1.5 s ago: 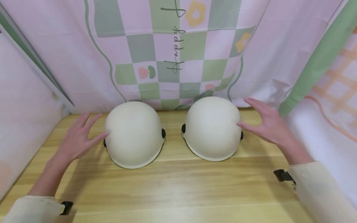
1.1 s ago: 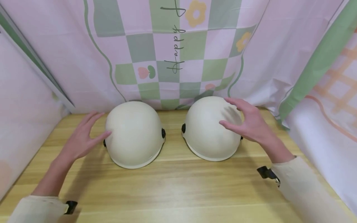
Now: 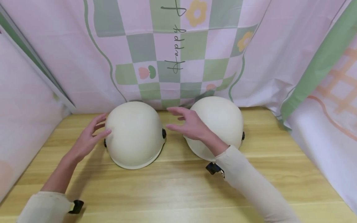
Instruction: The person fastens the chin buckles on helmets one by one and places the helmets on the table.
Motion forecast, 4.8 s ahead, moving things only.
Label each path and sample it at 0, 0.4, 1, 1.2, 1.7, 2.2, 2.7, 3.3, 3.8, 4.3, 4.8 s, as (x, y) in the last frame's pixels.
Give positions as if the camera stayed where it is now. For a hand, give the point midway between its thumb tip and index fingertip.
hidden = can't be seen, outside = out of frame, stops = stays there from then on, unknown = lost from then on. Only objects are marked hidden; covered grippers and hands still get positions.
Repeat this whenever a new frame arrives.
cream helmet with chin strap: (134, 135) (134, 135) (134, 135) (135, 135) (135, 136) (135, 134) (136, 130) (134, 127) (133, 127) (131, 127) (125, 126)
left hand: (116, 121) (117, 123) (119, 124) (119, 124) (120, 126) (117, 126) (115, 125) (112, 126) (114, 129) (120, 121) (122, 113)
right hand: (174, 118) (167, 120) (163, 121) (163, 121) (163, 122) (165, 120) (168, 113) (169, 112) (165, 109) (159, 105) (162, 104)

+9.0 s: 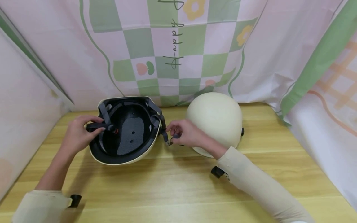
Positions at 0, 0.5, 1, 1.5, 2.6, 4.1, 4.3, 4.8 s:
left hand: (111, 125) (111, 126) (110, 126) (110, 126) (114, 123) (114, 117) (114, 115) (111, 120)
right hand: (177, 137) (177, 136) (178, 137) (178, 134) (170, 117) (143, 113) (138, 108) (132, 101)

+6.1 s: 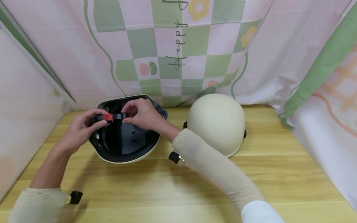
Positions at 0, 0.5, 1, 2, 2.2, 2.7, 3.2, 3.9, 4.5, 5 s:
left hand: (116, 118) (115, 119) (115, 120) (117, 121) (117, 121) (117, 122) (118, 123) (118, 123) (118, 121) (104, 115)
right hand: (130, 118) (130, 120) (130, 119) (126, 120) (126, 120) (125, 121) (124, 122) (125, 123) (142, 113) (160, 110)

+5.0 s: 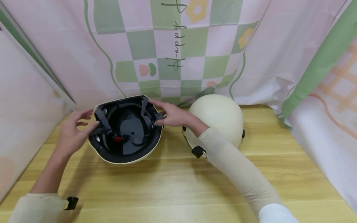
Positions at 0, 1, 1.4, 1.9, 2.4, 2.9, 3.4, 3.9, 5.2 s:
left hand: (104, 116) (105, 115) (106, 114) (106, 114) (106, 115) (104, 122) (107, 123) stops
right hand: (159, 110) (162, 111) (160, 110) (163, 113) (170, 116) (170, 122) (166, 133) (163, 131) (165, 134)

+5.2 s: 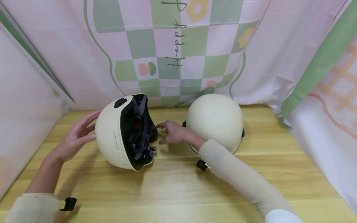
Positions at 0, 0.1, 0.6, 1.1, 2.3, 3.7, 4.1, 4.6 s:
cream helmet with chin strap: (126, 132) (125, 132) (127, 132) (128, 133) (129, 125) (136, 125) (137, 127) (137, 130)
left hand: (107, 123) (107, 123) (108, 123) (109, 123) (114, 126) (116, 126) stops
right hand: (164, 133) (162, 126) (142, 95) (131, 101) (154, 95) (173, 112) (169, 112) (166, 116)

